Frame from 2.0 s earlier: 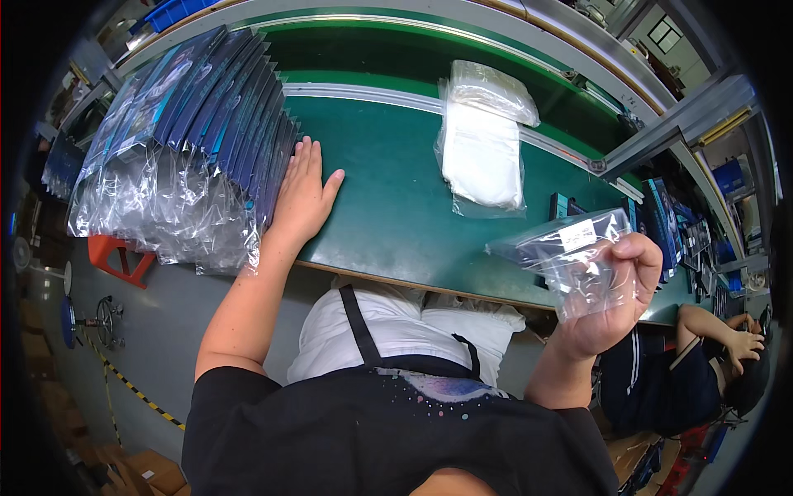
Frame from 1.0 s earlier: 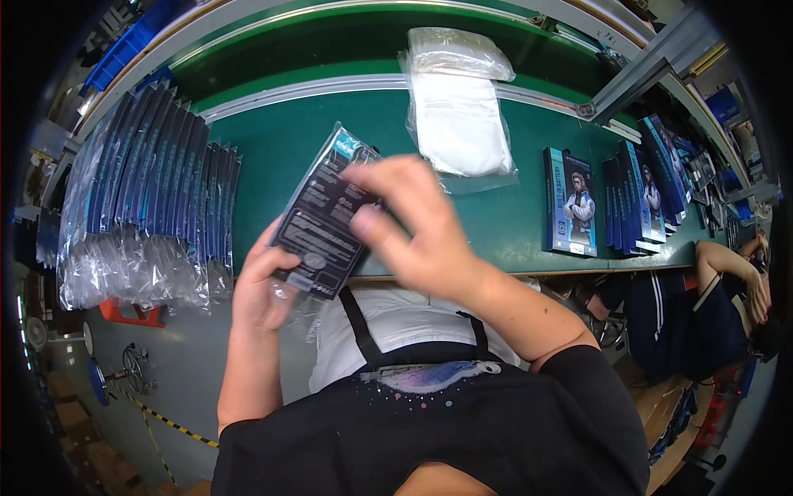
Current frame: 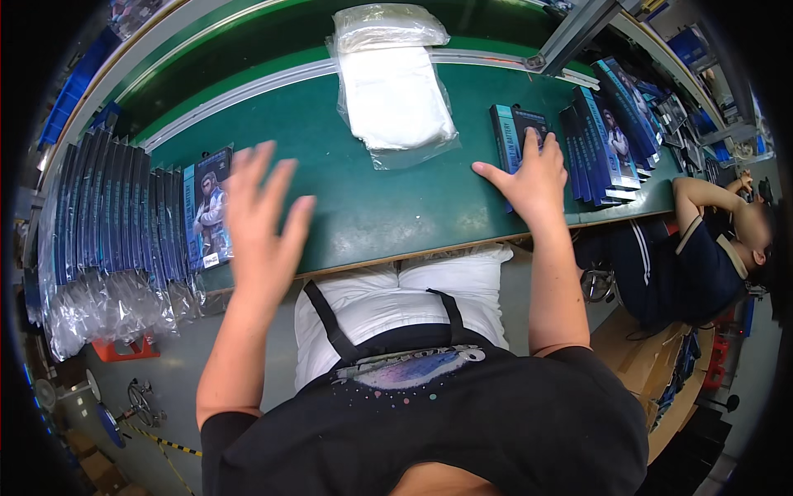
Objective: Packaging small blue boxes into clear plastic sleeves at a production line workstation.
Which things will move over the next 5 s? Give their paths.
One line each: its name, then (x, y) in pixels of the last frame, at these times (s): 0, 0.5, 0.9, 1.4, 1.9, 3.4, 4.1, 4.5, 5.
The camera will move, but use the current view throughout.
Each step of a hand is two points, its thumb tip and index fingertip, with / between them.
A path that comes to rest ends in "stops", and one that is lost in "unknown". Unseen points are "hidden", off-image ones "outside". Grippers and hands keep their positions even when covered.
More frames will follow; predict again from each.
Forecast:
blue battery box: (523, 149) (528, 164) (468, 242) (448, 237) (432, 222) (469, 188) (207, 195) (200, 216) (200, 216)
blue battery box: (627, 102) (627, 102) (627, 102) (627, 102) (627, 102) (627, 102) (612, 91) (524, 130) (416, 202)
clear plastic sleeve: hidden (394, 98) (394, 100) (395, 109) (403, 109) (463, 197) (207, 204) (201, 230) (201, 230)
left hand: (301, 204)/(291, 166) (386, 163)/(401, 143) (379, 161)/(389, 147) (367, 157)/(371, 156) (361, 166)/(367, 150) (366, 220)/(403, 185) (243, 221)/(222, 188) (360, 150)/(377, 132) (364, 144)/(374, 125)
right hand: (483, 160)/(535, 127) (517, 162)/(545, 139) (480, 199)/(445, 181) (443, 200)/(426, 172) (441, 194)/(448, 157) (374, 283)/(357, 245) (605, 107)/(625, 83) (543, 97)/(499, 116) (436, 163)/(398, 146)

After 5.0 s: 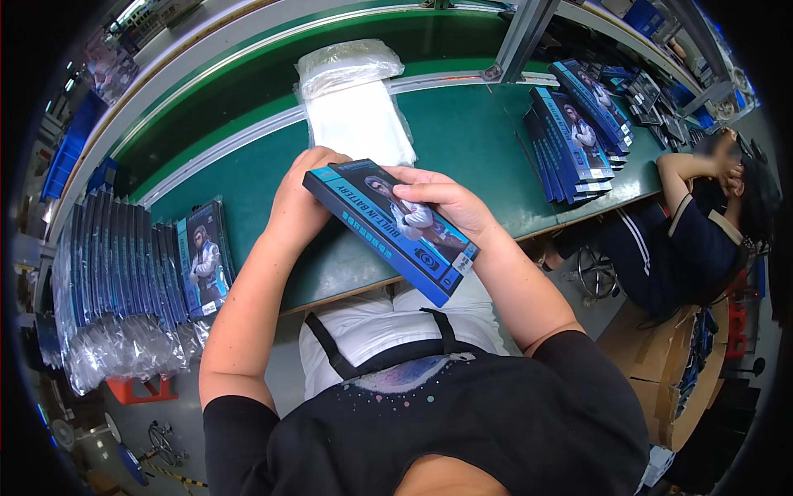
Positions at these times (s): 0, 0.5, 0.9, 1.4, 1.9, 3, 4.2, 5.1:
blue battery box: (394, 229) (402, 241) (406, 230) (393, 214) (337, 207) (204, 242) (197, 262) (197, 262)
blue battery box: (592, 99) (592, 99) (592, 99) (592, 99) (592, 99) (589, 82) (422, 223) (392, 227)
clear plastic sleeve: (359, 126) (359, 128) (357, 135) (357, 140) (318, 175) (205, 251) (199, 273) (199, 273)
left hand: (342, 182)/(348, 163) (345, 170)/(350, 160) (327, 169)/(333, 164) (336, 203)/(348, 178) (297, 169)/(320, 162) (220, 272)/(193, 247) (331, 172)/(341, 154) (322, 186)/(336, 165)
right hand: (403, 192)/(371, 180) (408, 200)/(376, 186) (407, 194)/(386, 170) (402, 180)/(411, 180) (380, 265)/(376, 162) (567, 94)/(598, 67) (433, 195)/(406, 173) (396, 200)/(401, 163)

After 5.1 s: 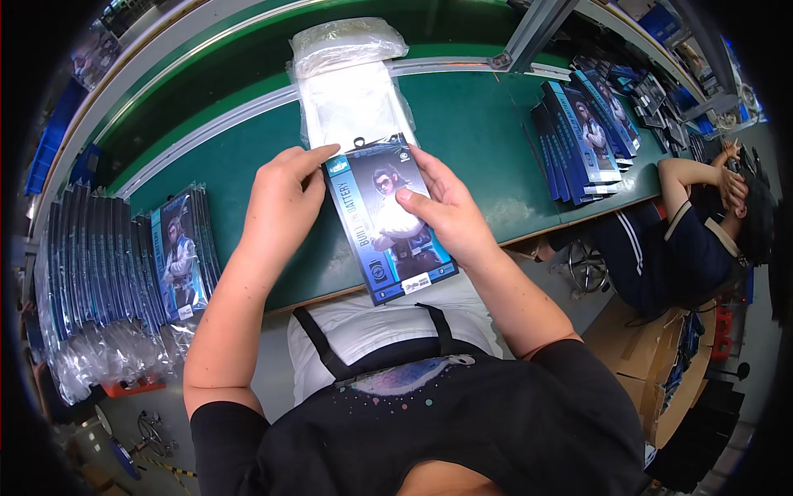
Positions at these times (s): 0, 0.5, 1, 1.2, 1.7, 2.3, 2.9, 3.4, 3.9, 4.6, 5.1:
blue battery box: (390, 221) (396, 233) (390, 233) (390, 227) (346, 211) (402, 177) (312, 133) (304, 144) (312, 144) (352, 213) (172, 236)
clear plastic sleeve: (357, 118) (357, 127) (357, 144) (368, 157) (319, 169) (397, 192) (317, 173) (311, 178) (316, 181) (341, 225) (173, 247)
left hand: (316, 174)/(332, 152) (316, 204)/(329, 175) (328, 230)/(335, 183) (322, 206)/(315, 179) (319, 186)/(340, 168) (322, 214)/(372, 191) (265, 177)/(297, 149) (268, 187)/(294, 161) (275, 190)/(300, 165) (282, 258)/(299, 204) (201, 277)/(160, 250)
right hand: (397, 192)/(402, 151) (400, 208)/(407, 172) (404, 207)/(404, 178) (410, 208)/(418, 198) (400, 275)/(407, 151) (369, 298)/(321, 246) (362, 272)/(367, 273) (378, 262)/(377, 256) (368, 264)/(365, 261) (431, 168)/(430, 147) (583, 112)/(609, 113)

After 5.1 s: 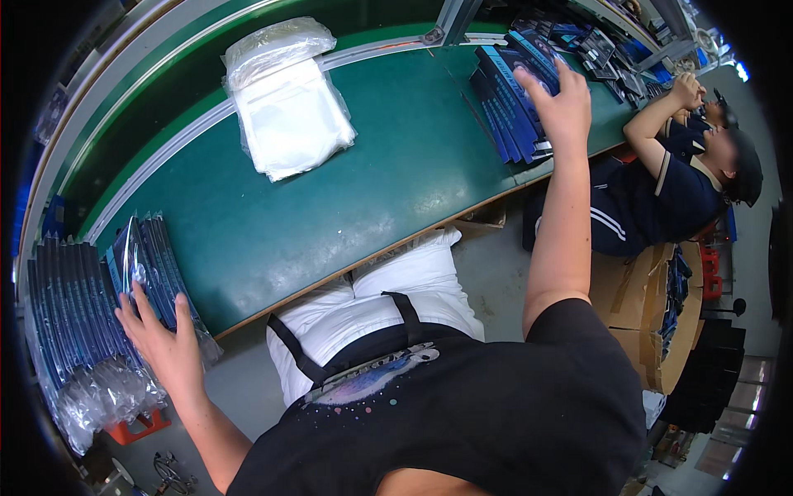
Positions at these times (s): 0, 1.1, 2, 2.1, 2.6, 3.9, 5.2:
blue battery box: (139, 267) (138, 288) stops
blue battery box: (527, 93) (353, 231) (335, 202) (338, 208) (339, 206) (345, 178) (233, 146)
clear plastic sleeve: (141, 277) (142, 300) stops
clear plastic sleeve: (295, 122) (290, 118) (284, 115) (285, 115) (289, 128) (335, 195) (245, 180)
left hand: (172, 301)/(131, 282) (271, 172)/(275, 163) (251, 166)/(257, 147) (254, 171)/(260, 152) (260, 190)/(264, 166) (278, 196)/(318, 181) (211, 210)/(234, 163)
right hand: (522, 70)/(551, 68) (364, 192)/(337, 169) (334, 179)/(337, 138) (334, 181)/(338, 146) (341, 179)/(348, 151) (295, 281)/(236, 236) (306, 253)/(305, 248)

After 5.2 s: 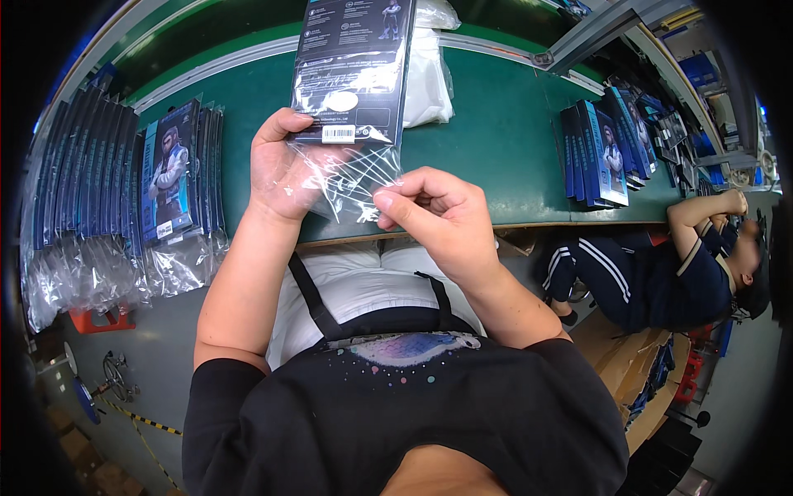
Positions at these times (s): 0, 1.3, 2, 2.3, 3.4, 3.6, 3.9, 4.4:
blue battery box: (352, 68) (156, 147) (161, 171) stops
blue battery box: (632, 128) (632, 128) (631, 112) (579, 137) (423, 180) (417, 174) (421, 161) (388, 132)
clear plastic sleeve: (349, 105) (155, 163) (160, 186) stops
clear plastic sleeve: hidden hidden (411, 74) (404, 70) (406, 67) (411, 67) (419, 92) (380, 87)
left hand: (296, 120)/(340, 86) (131, 198)/(118, 179) (239, 167)/(220, 117) (370, 119)/(389, 104) (342, 114)/(349, 103) (346, 118)/(358, 104) (368, 134)/(372, 114) (369, 96)/(385, 95)
right hand: (383, 202)/(381, 197) (613, 118)/(602, 121) (615, 121)/(639, 112) (598, 116)/(535, 111) (434, 148)/(421, 108) (430, 146)/(432, 109) (438, 141)/(446, 145) (414, 209)/(451, 100)

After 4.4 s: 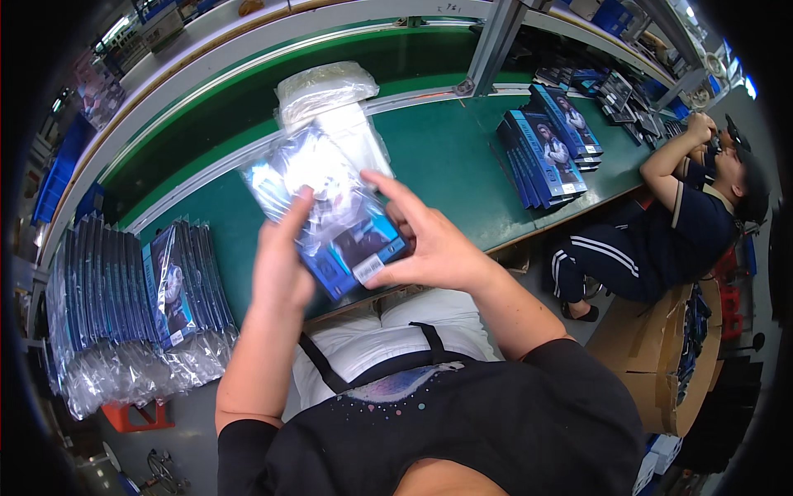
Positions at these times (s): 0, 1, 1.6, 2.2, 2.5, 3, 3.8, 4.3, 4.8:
blue battery box: (332, 217) (346, 241) (159, 269) (160, 283) stops
blue battery box: (549, 153) (549, 153) (552, 152) (545, 110) (456, 204) (391, 247) (367, 220) (328, 191) (403, 213)
clear plastic sleeve: (310, 186) (338, 250) (161, 278) (163, 294) stops
clear plastic sleeve: hidden hidden (337, 156) (337, 156) (340, 157) (337, 153) (346, 161) (338, 176) (400, 216)
left hand: (309, 192)/(326, 183) (300, 293)/(310, 242) (184, 303)/(165, 275) (328, 209)/(337, 194) (325, 198)/(330, 184) (313, 196)/(316, 188) (307, 201)/(303, 183) (331, 192)/(355, 179) (335, 214)/(373, 212)
right hand: (372, 273)/(374, 172) (410, 174)/(403, 175) (540, 118)/(567, 106) (551, 104)/(535, 98) (471, 169)/(440, 163) (396, 212)/(366, 196) (387, 194)/(398, 202) (380, 245)/(389, 139) (346, 294)/(315, 274)

